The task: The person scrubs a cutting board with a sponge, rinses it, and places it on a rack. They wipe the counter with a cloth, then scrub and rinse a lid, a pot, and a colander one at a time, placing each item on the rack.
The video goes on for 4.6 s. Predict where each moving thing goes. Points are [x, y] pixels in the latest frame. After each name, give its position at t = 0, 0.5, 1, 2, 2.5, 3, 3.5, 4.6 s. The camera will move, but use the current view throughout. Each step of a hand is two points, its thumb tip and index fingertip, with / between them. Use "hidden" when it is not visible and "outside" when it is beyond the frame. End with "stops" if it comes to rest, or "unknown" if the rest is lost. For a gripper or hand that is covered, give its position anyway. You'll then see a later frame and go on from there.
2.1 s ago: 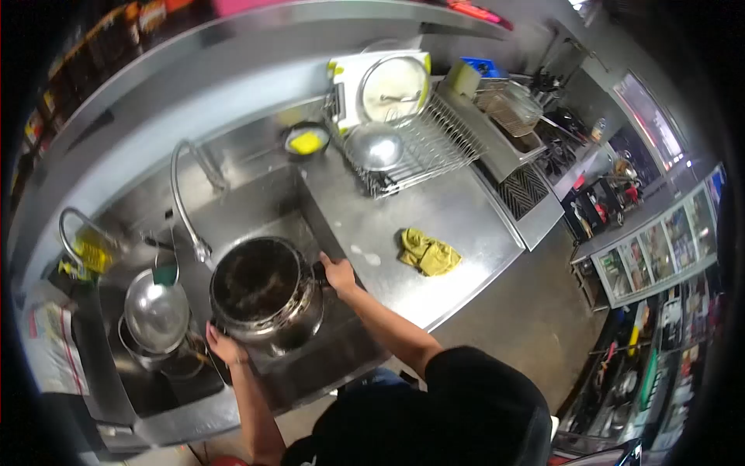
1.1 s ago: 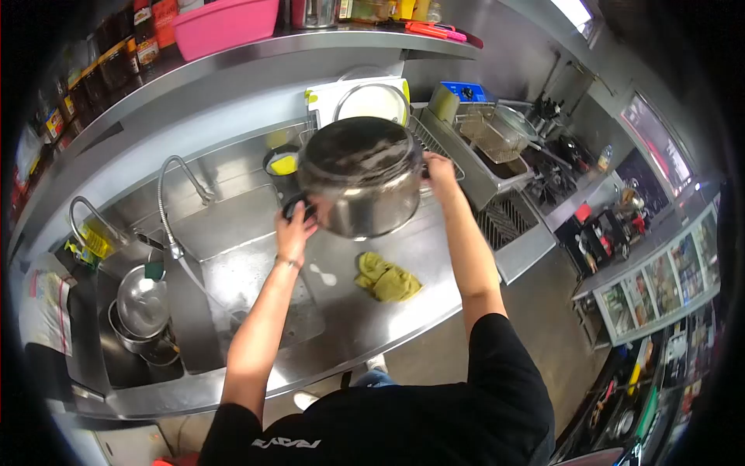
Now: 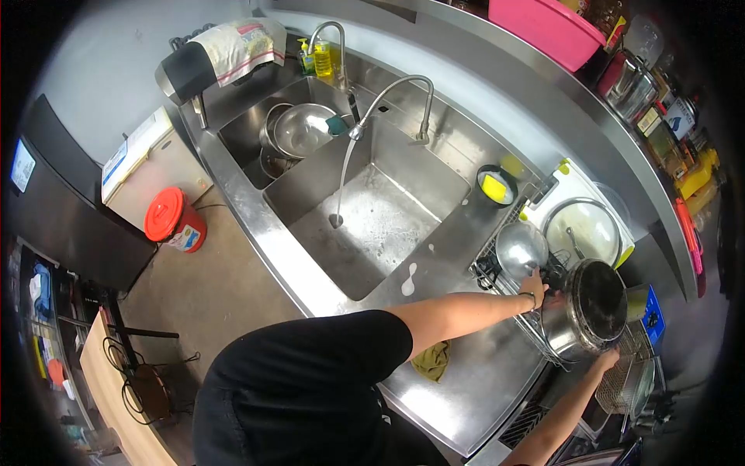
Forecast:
large steel mesh colander: [306, 129] [306, 129] [306, 129] [302, 127] [287, 125] [273, 111] [298, 134] [365, 210]
steel basin: [286, 130] [286, 130] [286, 130] [286, 130] [275, 133] [244, 119] [269, 142] hidden
left hand: [543, 283]/[534, 264] [527, 318]/[533, 292] [265, 255]/[268, 251] [181, 300]/[181, 304] [181, 280]/[183, 282] [190, 243]/[193, 245] [218, 215]/[221, 215] [322, 201]/[316, 179]
right hand: [612, 335]/[613, 338] [623, 334]/[616, 327] [447, 293]/[468, 292] [289, 141]/[282, 156] [274, 151]/[272, 150] [262, 154]/[261, 155] [291, 183]/[289, 185] [385, 238]/[393, 243]

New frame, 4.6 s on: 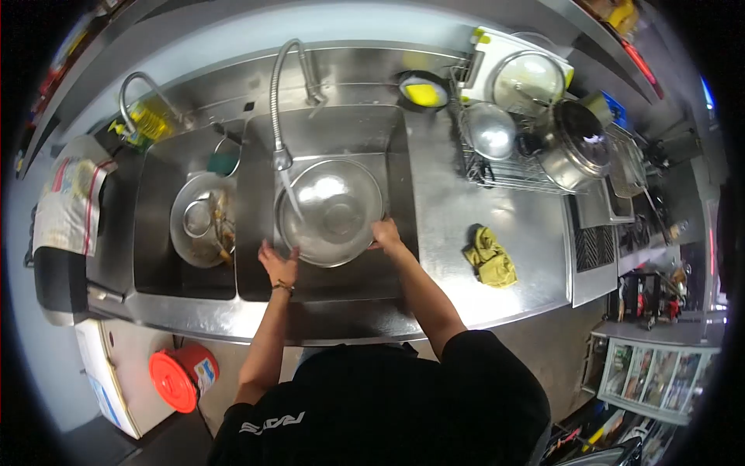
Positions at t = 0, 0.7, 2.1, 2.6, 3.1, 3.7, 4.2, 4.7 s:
large steel mesh colander: [332, 212] [292, 211] [323, 221] [345, 228] [343, 220] [355, 225] [355, 216] [351, 207]
yellow sponge: [423, 93] [415, 89] [302, 241] [333, 186] [310, 195] [357, 180] [370, 171] [380, 175]
left hand: [291, 245]/[265, 233] [282, 266]/[276, 252] [324, 263]/[308, 249] [335, 269]/[313, 251] [326, 265]/[308, 248] [310, 216]/[294, 218] [316, 202]/[311, 225] [292, 202]/[298, 228]
right hand: [373, 218]/[379, 214] [410, 89]/[424, 77] [318, 249]/[310, 225] [316, 209]/[326, 187] [320, 212]/[311, 186] [345, 193]/[352, 179] [355, 189]/[354, 174] [368, 195]/[366, 178]

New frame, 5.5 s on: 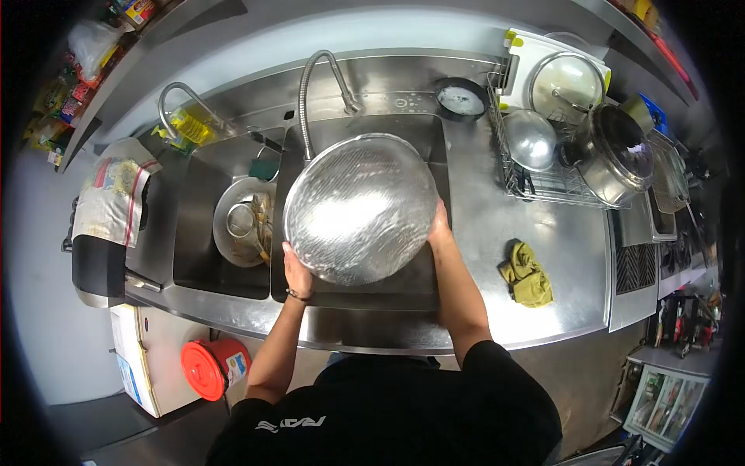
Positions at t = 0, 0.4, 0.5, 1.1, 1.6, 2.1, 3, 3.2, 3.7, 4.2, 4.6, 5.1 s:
large steel mesh colander: [360, 209] [339, 227] [337, 226] [350, 236] [348, 242] [338, 236] [344, 228] [344, 234] [347, 219] [370, 234] [364, 226] [356, 215]
yellow sponge: [413, 184] [414, 182] [395, 207] [383, 193] [367, 197] [378, 210] [400, 176] [382, 213] [419, 220] [354, 206] [331, 219] [362, 220]
left hand: [280, 238]/[302, 229] [269, 218]/[285, 220] [273, 223]/[289, 228] [306, 231]/[303, 259] [316, 231]/[306, 256] [283, 237]/[297, 260] [280, 247]/[292, 258] [323, 249]/[307, 268] [303, 246]/[305, 235] [341, 275]/[318, 248] [335, 269]/[304, 239] [336, 263]/[304, 232]
right hand: [432, 185]/[413, 184] [410, 182]/[410, 174] [388, 212]/[398, 195] [371, 200]/[375, 189] [358, 212]/[352, 204] [367, 222]/[366, 214] [399, 172]/[391, 168] [370, 203]/[384, 189] [406, 220]/[406, 213] [343, 219]/[346, 204] [337, 245]/[331, 230] [361, 228]/[350, 209]

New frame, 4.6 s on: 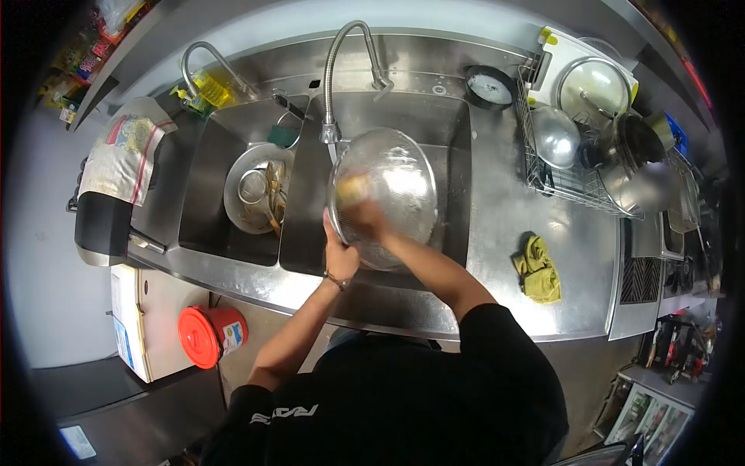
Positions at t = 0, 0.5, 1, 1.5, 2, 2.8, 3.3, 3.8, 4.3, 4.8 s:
large steel mesh colander: [384, 199] [378, 187] [399, 194] [405, 190] [369, 179] [366, 210] [353, 184] [368, 191] [335, 180] [326, 200]
yellow sponge: [352, 189] [382, 191] [394, 146] [358, 167] [379, 197] [437, 147] [489, 87] stops
left hand: [349, 240]/[322, 206] [352, 233]/[322, 198] [356, 239]/[333, 200] [359, 239]/[337, 199] [338, 231]/[316, 195] [324, 245]/[317, 222] [305, 218]/[298, 192] [332, 161]/[338, 146] [287, 188]/[288, 166] [280, 208]/[272, 195]
right hand: [353, 217]/[348, 202] [380, 201]/[370, 181] [381, 172]/[378, 160] [374, 177]/[353, 162] [379, 201]/[363, 184] [439, 155]/[446, 133] [404, 173]/[410, 165] [415, 177]/[408, 154] [309, 157]/[300, 153] [336, 151]/[335, 142]

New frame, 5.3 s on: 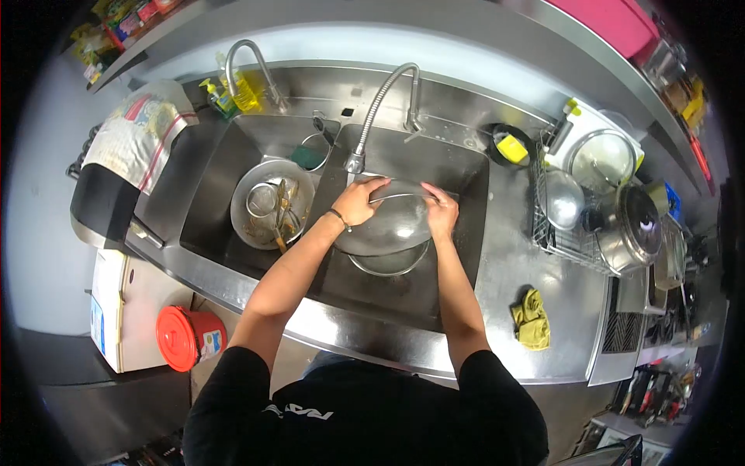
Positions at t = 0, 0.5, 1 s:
large steel mesh colander: [388, 218] [376, 227] [378, 233]
left hand: [377, 197]/[383, 176] [330, 238]/[321, 220] [336, 265]/[322, 241]
right hand: [427, 192]/[427, 179] [368, 204]/[375, 181] [326, 211]/[339, 182]

